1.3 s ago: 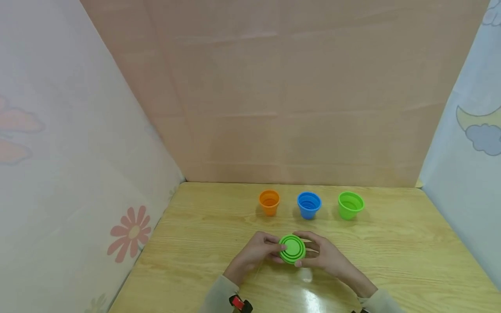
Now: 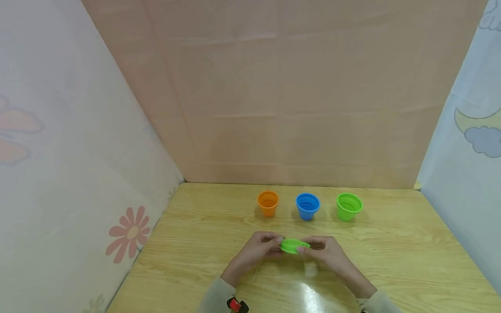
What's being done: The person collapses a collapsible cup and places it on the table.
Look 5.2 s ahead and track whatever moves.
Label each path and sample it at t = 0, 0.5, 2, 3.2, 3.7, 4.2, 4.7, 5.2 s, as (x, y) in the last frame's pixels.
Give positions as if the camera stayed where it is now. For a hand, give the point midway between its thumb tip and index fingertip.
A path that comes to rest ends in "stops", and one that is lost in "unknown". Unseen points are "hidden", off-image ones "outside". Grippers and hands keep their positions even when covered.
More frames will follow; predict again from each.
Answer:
green collapsible cup: (295, 246) (291, 245) (292, 249) (283, 247) (267, 239) (251, 230) (239, 222) (232, 214)
left hand: (289, 243) (289, 248) (287, 249) (277, 246) (261, 239) (245, 230) (233, 222) (227, 213)
right hand: (303, 248) (303, 249) (306, 252) (297, 251) (280, 242) (262, 232) (249, 223) (242, 215)

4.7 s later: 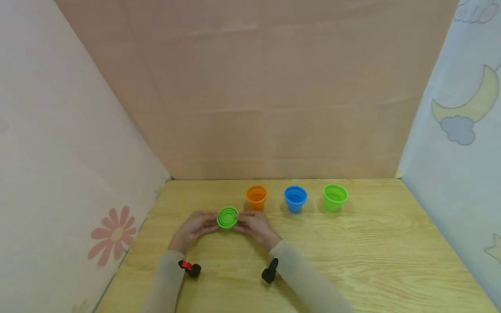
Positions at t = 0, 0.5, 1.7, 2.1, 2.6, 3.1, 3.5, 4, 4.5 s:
green collapsible cup: (228, 218) (220, 211) stops
left hand: (222, 218) (215, 210) (214, 207) (212, 208) (210, 200) (229, 199) (237, 197) (249, 198) (255, 198)
right hand: (238, 219) (231, 211) (230, 207) (232, 211) (229, 210) (245, 201) (263, 199) (266, 201) (262, 202)

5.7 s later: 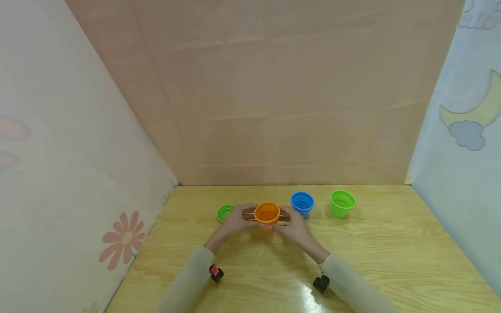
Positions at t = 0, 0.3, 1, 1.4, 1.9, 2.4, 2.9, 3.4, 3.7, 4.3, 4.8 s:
orange collapsible cup: (267, 215) (275, 227) (286, 237) (286, 235) (284, 239) (283, 244) (284, 246) (286, 243) (286, 246) (284, 243) (284, 242)
left hand: (267, 218) (275, 231) (286, 240) (286, 238) (285, 237) (284, 240) (284, 240) (279, 235) (281, 236) stops
right hand: (275, 219) (284, 231) (294, 242) (294, 240) (294, 239) (296, 237) stops

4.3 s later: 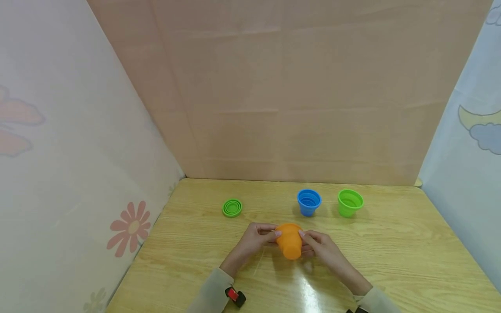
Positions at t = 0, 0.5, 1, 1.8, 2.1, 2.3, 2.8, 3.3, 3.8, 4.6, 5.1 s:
left hand: (287, 234) (286, 236) (288, 237) (287, 240) (289, 241) (290, 242) (291, 244) (292, 247) (291, 248) (287, 240) (289, 240)
right hand: (302, 239) (303, 236) (303, 239) (302, 243) (302, 246) (302, 249) (305, 251) (305, 251) (307, 248) (301, 246) (296, 250)

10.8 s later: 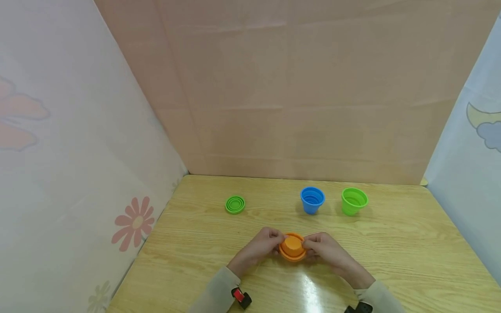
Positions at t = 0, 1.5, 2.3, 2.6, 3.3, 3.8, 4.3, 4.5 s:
right hand: (305, 250) (302, 246) (301, 243) (300, 243) stops

